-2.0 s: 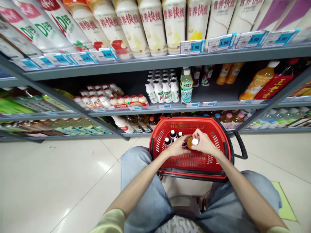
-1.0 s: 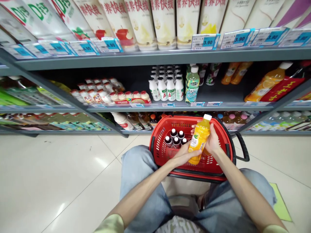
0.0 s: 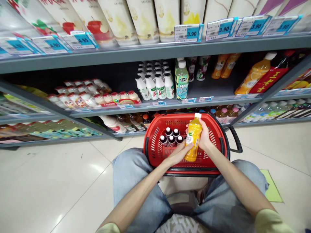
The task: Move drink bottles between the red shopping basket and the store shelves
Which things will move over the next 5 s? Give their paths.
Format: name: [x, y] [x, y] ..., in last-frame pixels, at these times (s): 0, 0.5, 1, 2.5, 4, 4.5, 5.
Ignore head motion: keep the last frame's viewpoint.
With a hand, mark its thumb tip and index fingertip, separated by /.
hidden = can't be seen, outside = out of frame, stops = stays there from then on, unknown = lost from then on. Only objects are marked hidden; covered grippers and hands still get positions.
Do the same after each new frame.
orange juice bottle with white cap: [193, 138] [193, 139] [196, 140] [193, 142] [215, 135] [215, 112] [220, 90]
left hand: [193, 143]/[195, 140] [189, 139]/[195, 138] [188, 137]/[198, 140] [188, 139]/[187, 146] [208, 137]/[202, 125] [213, 115]/[202, 106] [215, 95]/[210, 86]
right hand: [200, 118]/[192, 122] [201, 118]/[193, 121] [205, 118]/[194, 122] [197, 120]/[193, 121] [224, 121]/[218, 124] [175, 176]/[177, 169] [172, 178]/[172, 169]

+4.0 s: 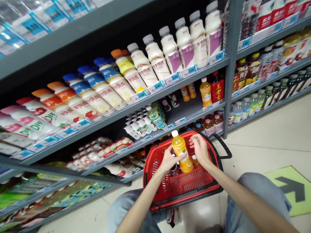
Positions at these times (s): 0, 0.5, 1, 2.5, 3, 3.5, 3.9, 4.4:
orange juice bottle with white cap: [182, 153] [168, 137] [170, 119] [185, 103] [195, 98] stops
left hand: [186, 155]/[181, 145] [175, 137]/[171, 131] [174, 121]/[170, 115] [192, 114]/[185, 106] [200, 109]/[193, 103] [199, 111]/[193, 103] [165, 158]/[170, 157] [163, 167]/[167, 162]
right hand: [191, 137]/[190, 140] [172, 205]/[175, 197] [171, 209]/[171, 198] [178, 195]/[176, 187] unknown

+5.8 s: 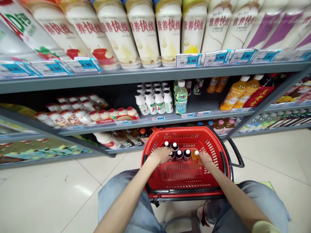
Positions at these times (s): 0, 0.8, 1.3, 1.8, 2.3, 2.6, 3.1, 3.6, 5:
orange juice bottle with white cap: [199, 158] [186, 167] [197, 148] [196, 140] [197, 144] [195, 145] [193, 146] [195, 148] [200, 145]
left hand: [170, 157]/[173, 153] [175, 166]/[181, 153] [187, 165]/[189, 148] [200, 159]/[197, 146] [198, 155]/[197, 147] [197, 156]/[192, 148] [194, 154]/[194, 147] [201, 161]/[197, 152] [201, 169]/[195, 149]
right hand: [197, 160]/[200, 157] [188, 169]/[188, 162] [210, 140]/[213, 138] [188, 150]/[188, 142] [191, 145]/[189, 140] [190, 145]/[188, 139] [191, 147]/[189, 140] [193, 153]/[192, 142] [208, 137]/[195, 134]

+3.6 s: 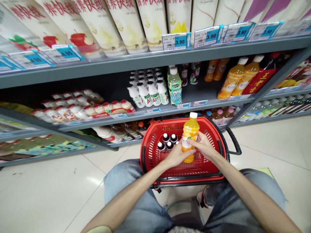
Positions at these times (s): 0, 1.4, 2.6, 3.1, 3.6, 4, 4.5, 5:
orange juice bottle with white cap: [190, 138] [194, 135] [192, 132] [193, 134] [193, 141] [193, 144] [192, 144] [197, 143]
left hand: [195, 150]/[193, 142] [195, 157]/[190, 138] [188, 148]/[184, 136] [178, 143]/[182, 132] [190, 154]/[188, 148] [198, 160]/[192, 149] [196, 159]/[191, 148] [194, 150]/[193, 140]
right hand: [187, 142]/[187, 132] [202, 126]/[190, 124] [196, 122]/[194, 121] [201, 124]/[201, 123] [201, 121]/[198, 121] [193, 124]/[195, 128] [192, 126]/[193, 129] [194, 125]/[194, 128]

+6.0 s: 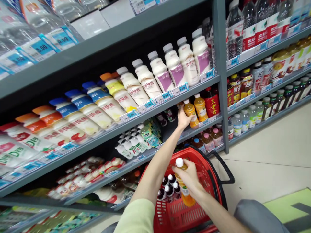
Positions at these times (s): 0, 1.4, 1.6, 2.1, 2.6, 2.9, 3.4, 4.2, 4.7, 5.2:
orange juice bottle with white cap: [185, 183] [189, 170] [186, 170] [177, 150] [182, 142] [184, 123] [187, 119] [189, 115] stops
left hand: [194, 116]/[185, 103] [187, 163]/[192, 160] [183, 165]/[186, 159] [171, 142]/[174, 138] [176, 137]/[174, 132] [179, 123]/[177, 118] [184, 115]/[182, 111] [186, 104]/[185, 102] stops
right hand: [174, 167]/[177, 168] [179, 159]/[184, 150] [176, 164]/[180, 152] [179, 165]/[181, 151] [187, 153]/[196, 135] [184, 161]/[187, 146] [185, 157]/[183, 150] [184, 157]/[181, 154] [181, 161]/[179, 159] [179, 163]/[178, 162]

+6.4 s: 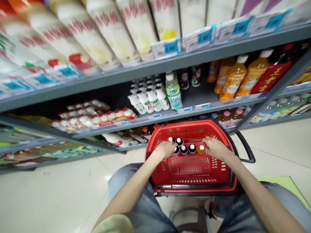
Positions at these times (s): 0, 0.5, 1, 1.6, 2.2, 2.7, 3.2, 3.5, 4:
orange juice bottle with white cap: [201, 150] [201, 150] [199, 150] [196, 148] [193, 138] [195, 134] [195, 133] [199, 138] [203, 142]
left hand: [175, 149]/[178, 145] [172, 154]/[175, 149] [176, 153]/[177, 146] [171, 152]/[175, 136] [177, 151]/[183, 132] [186, 150]/[181, 133] [181, 143]/[179, 134] [178, 138]/[190, 155] [191, 148]/[194, 155]
right hand: [208, 146]/[204, 145] [203, 151]/[199, 145] [200, 152]/[200, 150] [195, 145]/[197, 144] [212, 133]/[211, 129] [215, 119]/[214, 119] [213, 121]/[214, 120] [214, 120]/[217, 121] [212, 121]/[216, 122]

